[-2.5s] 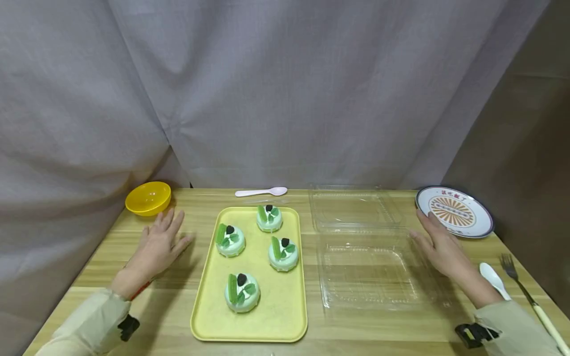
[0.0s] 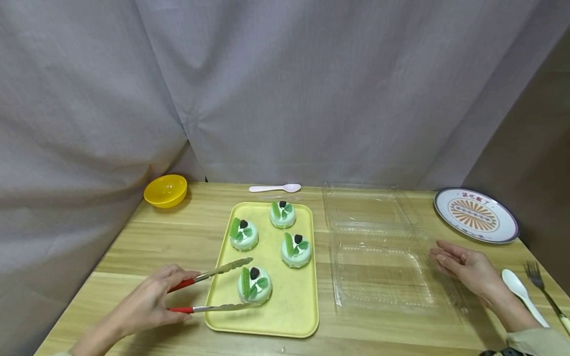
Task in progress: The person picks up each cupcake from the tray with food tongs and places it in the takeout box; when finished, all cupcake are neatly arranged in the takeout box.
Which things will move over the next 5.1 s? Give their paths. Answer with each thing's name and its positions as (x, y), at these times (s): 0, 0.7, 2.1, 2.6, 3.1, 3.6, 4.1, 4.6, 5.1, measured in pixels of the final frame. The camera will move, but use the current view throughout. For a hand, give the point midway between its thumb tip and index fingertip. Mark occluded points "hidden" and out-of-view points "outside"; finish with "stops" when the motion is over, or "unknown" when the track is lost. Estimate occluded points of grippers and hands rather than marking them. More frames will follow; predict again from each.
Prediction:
metal tongs with red handles: (203, 294) (209, 296) (276, 262) (364, 269) (373, 274) (372, 275) (372, 275) (364, 259) (264, 250)
green cupcake with blackberry: (255, 287) (255, 286) (324, 256) (415, 276) (423, 283) (420, 287) stops
left hand: (208, 295) (212, 298) (275, 264) (368, 268) (379, 275) (376, 279) (382, 277) (368, 260) (273, 252)

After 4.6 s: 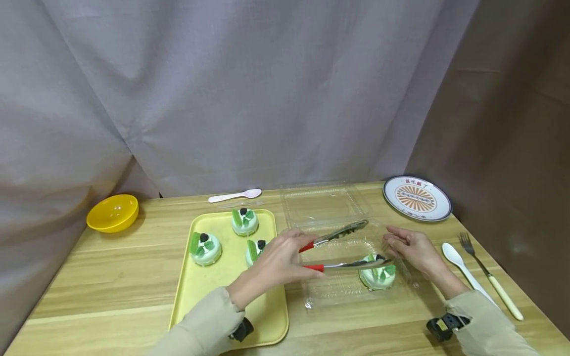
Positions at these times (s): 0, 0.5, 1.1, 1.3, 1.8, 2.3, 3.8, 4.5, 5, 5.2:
metal tongs with red handles: (324, 254) (227, 261) (212, 267) (212, 267) (217, 270) (219, 271) (259, 247) (303, 240) stops
green cupcake with blackberry: (257, 253) (257, 253) (257, 253) (257, 253) (257, 253) (260, 255) (303, 233) (346, 239) (345, 244) (347, 245)
left hand: (329, 255) (236, 261) (217, 270) (218, 270) (223, 270) (225, 272) (265, 249) (311, 239) stops

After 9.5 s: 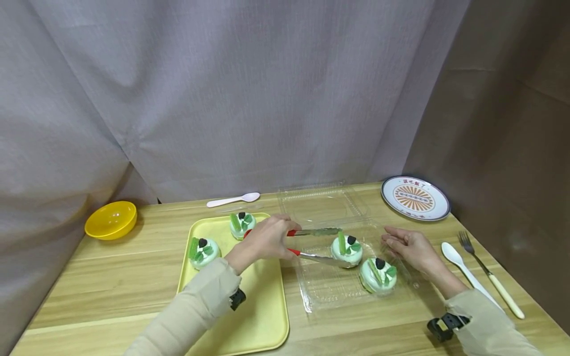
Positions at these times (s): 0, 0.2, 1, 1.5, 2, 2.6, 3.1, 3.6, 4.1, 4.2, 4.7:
metal tongs with red handles: (300, 243) (300, 243) (305, 247) (293, 241) (182, 248) (153, 250) (156, 251) (157, 253) (159, 267) (160, 268) (175, 267)
green cupcake with blackberry: (205, 253) (205, 253) (205, 253) (205, 253) (205, 253) (205, 253) (205, 253) (205, 253) (207, 257) (209, 258) (225, 255)
left hand: (307, 242) (307, 243) (313, 247) (298, 240) (194, 247) (163, 251) (166, 252) (167, 253) (167, 267) (168, 269) (184, 269)

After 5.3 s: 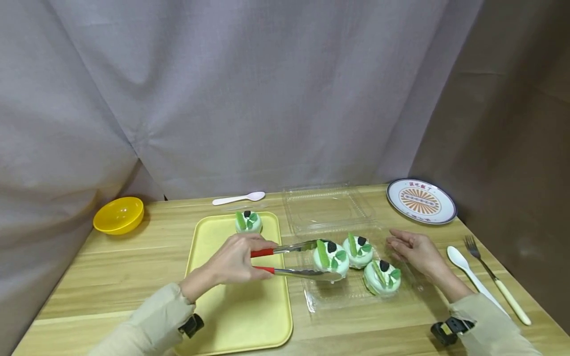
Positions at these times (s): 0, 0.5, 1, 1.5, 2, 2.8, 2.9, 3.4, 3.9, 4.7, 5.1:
metal tongs with red handles: (279, 261) (295, 266) (297, 266) (301, 267) (302, 270) (299, 264) (293, 254) (206, 225) (208, 235) (212, 238) (214, 239)
green cupcake with blackberry: (331, 260) (342, 272) (341, 276) (341, 280) (340, 283) stops
left hand: (284, 260) (300, 265) (303, 267) (304, 271) (305, 275) (305, 262) (298, 253) (215, 225) (215, 235) (220, 238) (220, 239)

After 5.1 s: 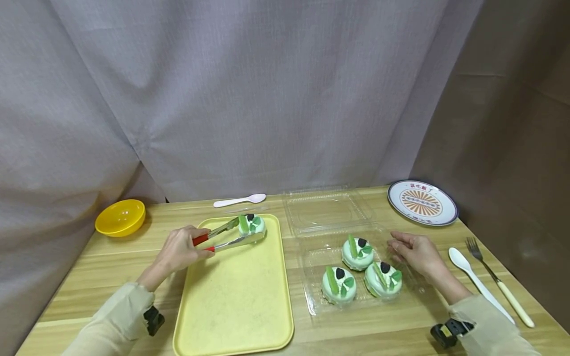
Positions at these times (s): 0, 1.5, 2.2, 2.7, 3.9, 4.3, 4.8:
metal tongs with red handles: (216, 241) (286, 245) (286, 248) (286, 247) (289, 245) (287, 248) (287, 251)
green cupcake with blackberry: (252, 227) (328, 248) (324, 250) (325, 250) (328, 253) stops
left hand: (222, 241) (293, 244) (295, 251) stops

